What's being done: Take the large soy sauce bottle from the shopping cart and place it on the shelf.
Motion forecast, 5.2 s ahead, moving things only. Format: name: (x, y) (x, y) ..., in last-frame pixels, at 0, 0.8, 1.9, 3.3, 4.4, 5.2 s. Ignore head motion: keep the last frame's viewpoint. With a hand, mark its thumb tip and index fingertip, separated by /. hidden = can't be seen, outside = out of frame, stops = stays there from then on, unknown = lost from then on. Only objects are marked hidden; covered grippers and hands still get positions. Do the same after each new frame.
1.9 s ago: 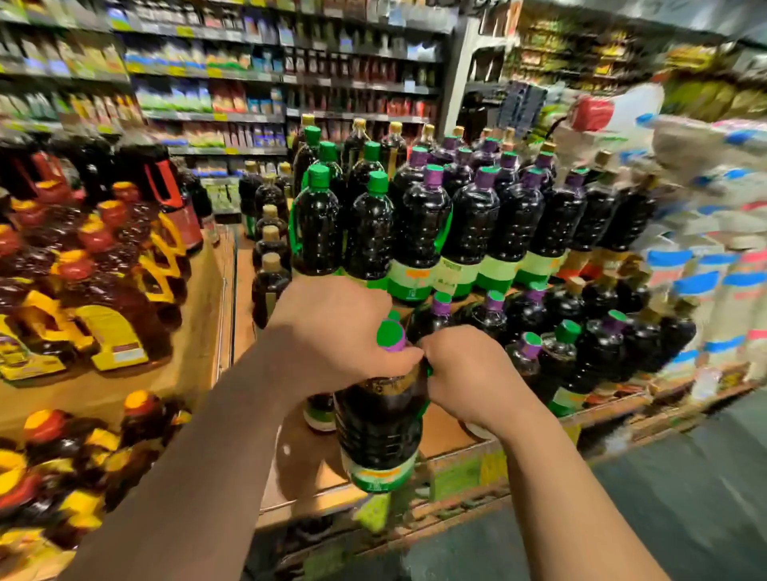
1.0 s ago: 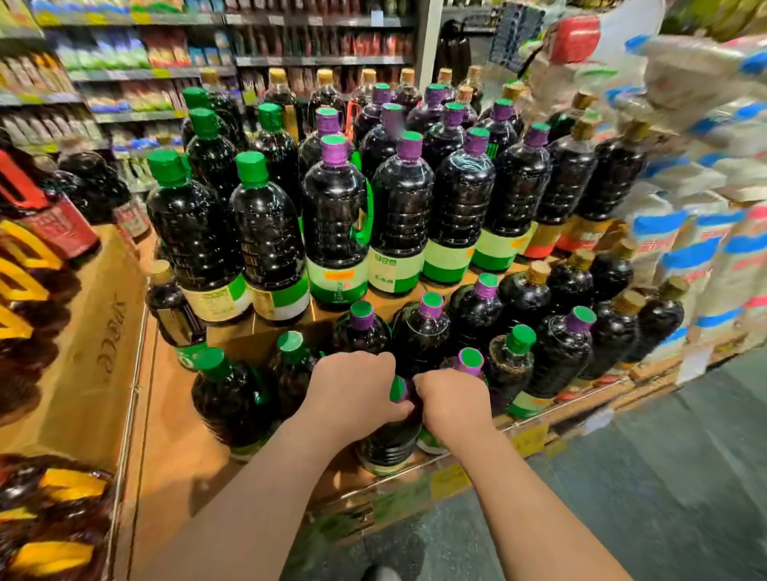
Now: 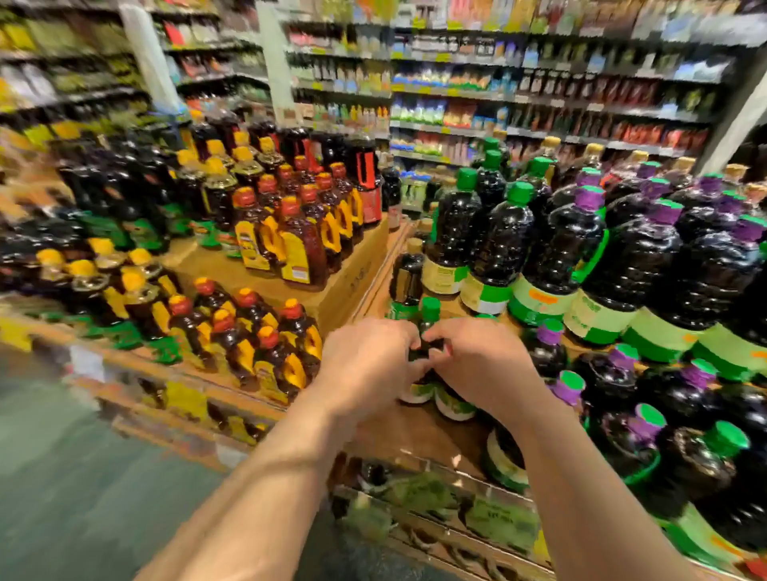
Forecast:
large green-capped soy sauce bottle with yellow label: hidden outside outside outside hidden (107, 421)
left hand: (436, 356)/(413, 347) outside unknown
right hand: (427, 346)/(417, 341) outside unknown

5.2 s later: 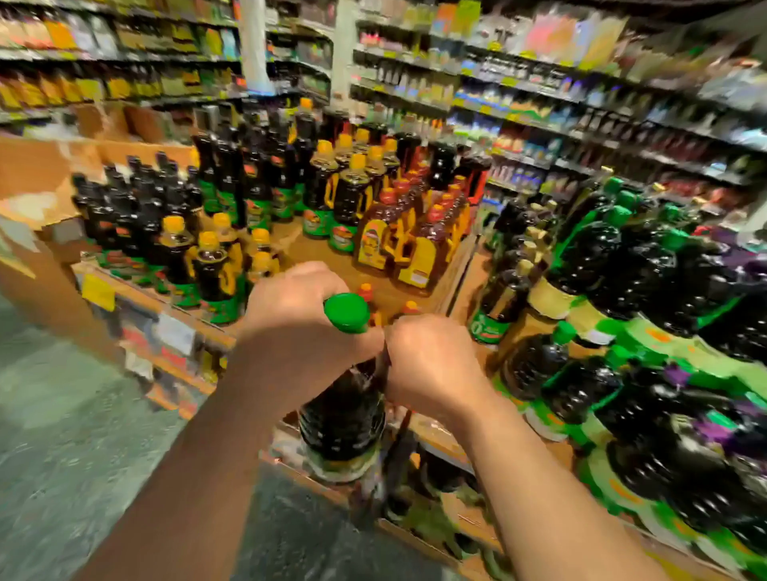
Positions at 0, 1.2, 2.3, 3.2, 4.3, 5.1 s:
large green-capped soy sauce bottle with yellow label: (344, 401) (603, 434) hidden hidden hidden hidden
left hand: (384, 324)/(345, 323) (649, 407)/(642, 389) (422, 555)/(381, 539) unknown
right hand: (375, 350)/(391, 357) (654, 423)/(640, 420) (385, 545)/(390, 533) unknown

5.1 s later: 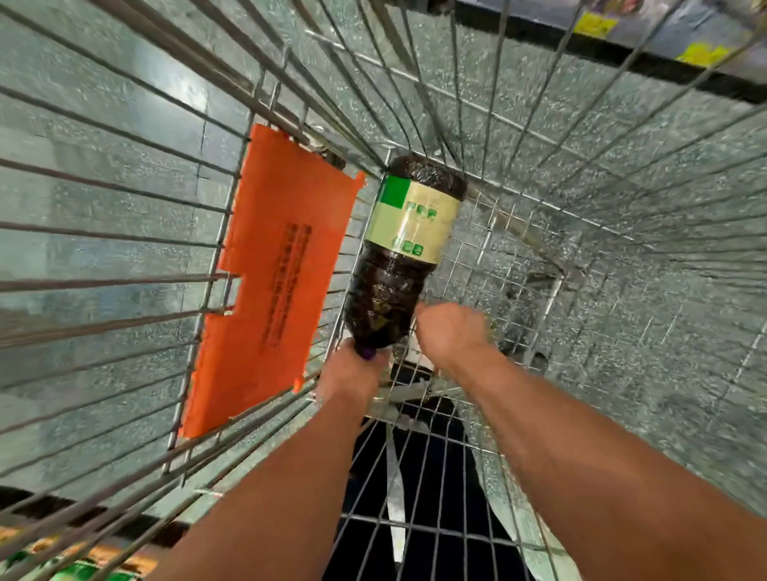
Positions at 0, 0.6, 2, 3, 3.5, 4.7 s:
large purple-capped soy sauce bottle: (401, 252) (415, 256) hidden hidden hidden outside
left hand: (388, 346)/(367, 350) (408, 364)/(373, 383) unknown
right hand: (438, 324)/(425, 321) (449, 323)/(442, 305) unknown

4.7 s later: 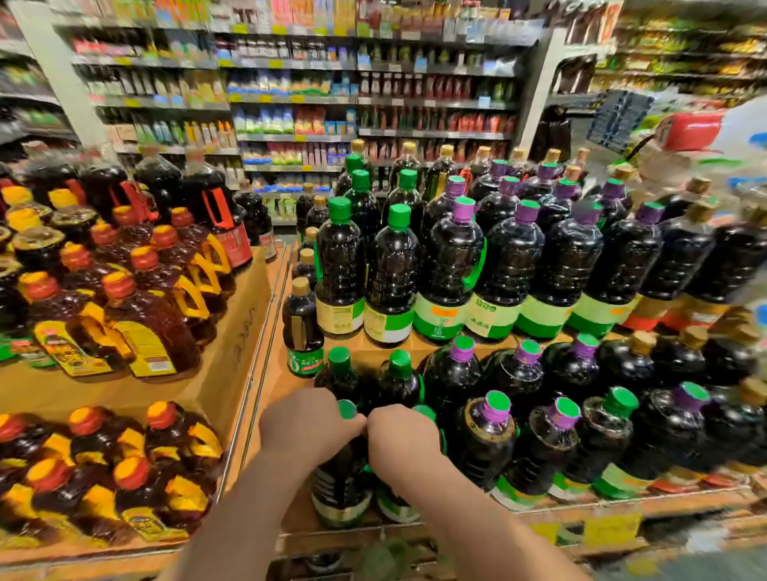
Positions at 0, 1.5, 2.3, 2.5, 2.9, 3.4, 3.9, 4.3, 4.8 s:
large purple-capped soy sauce bottle: (483, 446) (483, 446) (483, 446) (483, 446) (483, 446) (499, 453) (536, 462) (520, 458) (544, 438)
large purple-capped soy sauce bottle: (340, 470) (334, 454) stops
large purple-capped soy sauce bottle: (542, 453) (563, 461) (608, 448) (622, 444) (609, 425) stops
large green-capped soy sauce bottle: (593, 441) (600, 456) (704, 501) (719, 517) (688, 488) (649, 466) (640, 487) (598, 496) (621, 492)
left hand: (366, 406)/(327, 425) (577, 413)/(553, 410) (628, 398)/(600, 392) (645, 394)/(624, 392) (619, 403)/(570, 388) (526, 407)/(492, 395) (575, 410)/(550, 402) (559, 416)/(531, 407) (561, 394)/(530, 385)
right hand: (389, 437)/(380, 435) (616, 405)/(656, 428) (723, 426)/outside (741, 448)/outside (711, 429)/outside (685, 415)/(752, 418) (665, 433)/(730, 434) (625, 440)/(687, 436) (648, 437)/(717, 443)

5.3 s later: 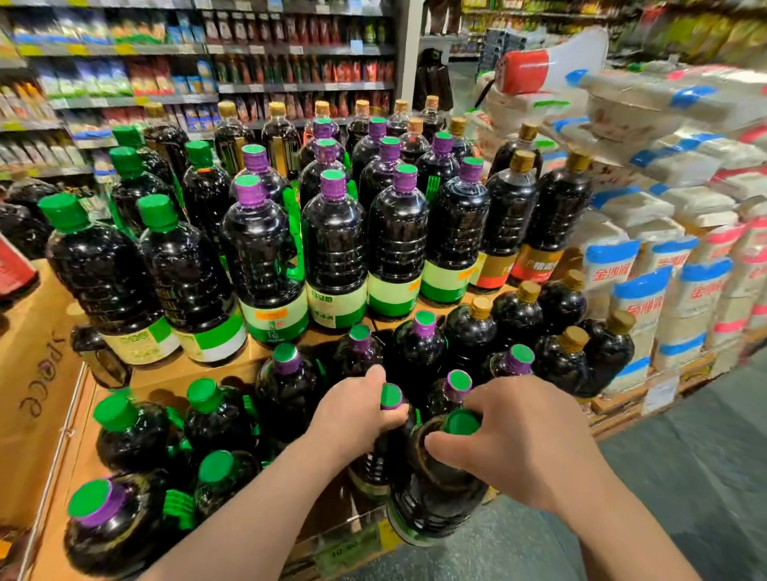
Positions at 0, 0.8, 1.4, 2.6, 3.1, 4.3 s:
large purple-capped soy sauce bottle: (378, 453) (357, 477) (357, 477) (398, 461) (408, 464) (427, 436)
large green-capped soy sauce bottle with yellow label: (228, 485) (238, 514) (241, 502) stops
large purple-capped soy sauce bottle: (446, 401) (446, 401) (446, 401) (449, 437) (461, 444) (474, 414)
large green-capped soy sauce bottle: (437, 482) (304, 474) (306, 479) (330, 482) stops
left hand: (407, 405)/(377, 392) (268, 458)/(282, 417) (297, 443)/(284, 437) (432, 427)/(393, 387) (441, 422)/(394, 406) (539, 357)/(515, 365)
right hand: (429, 438)/(500, 434) (270, 422)/(329, 420) (293, 438)/(315, 427) (430, 384)/(451, 374) (448, 379)/(461, 391) (557, 343)/(560, 343)

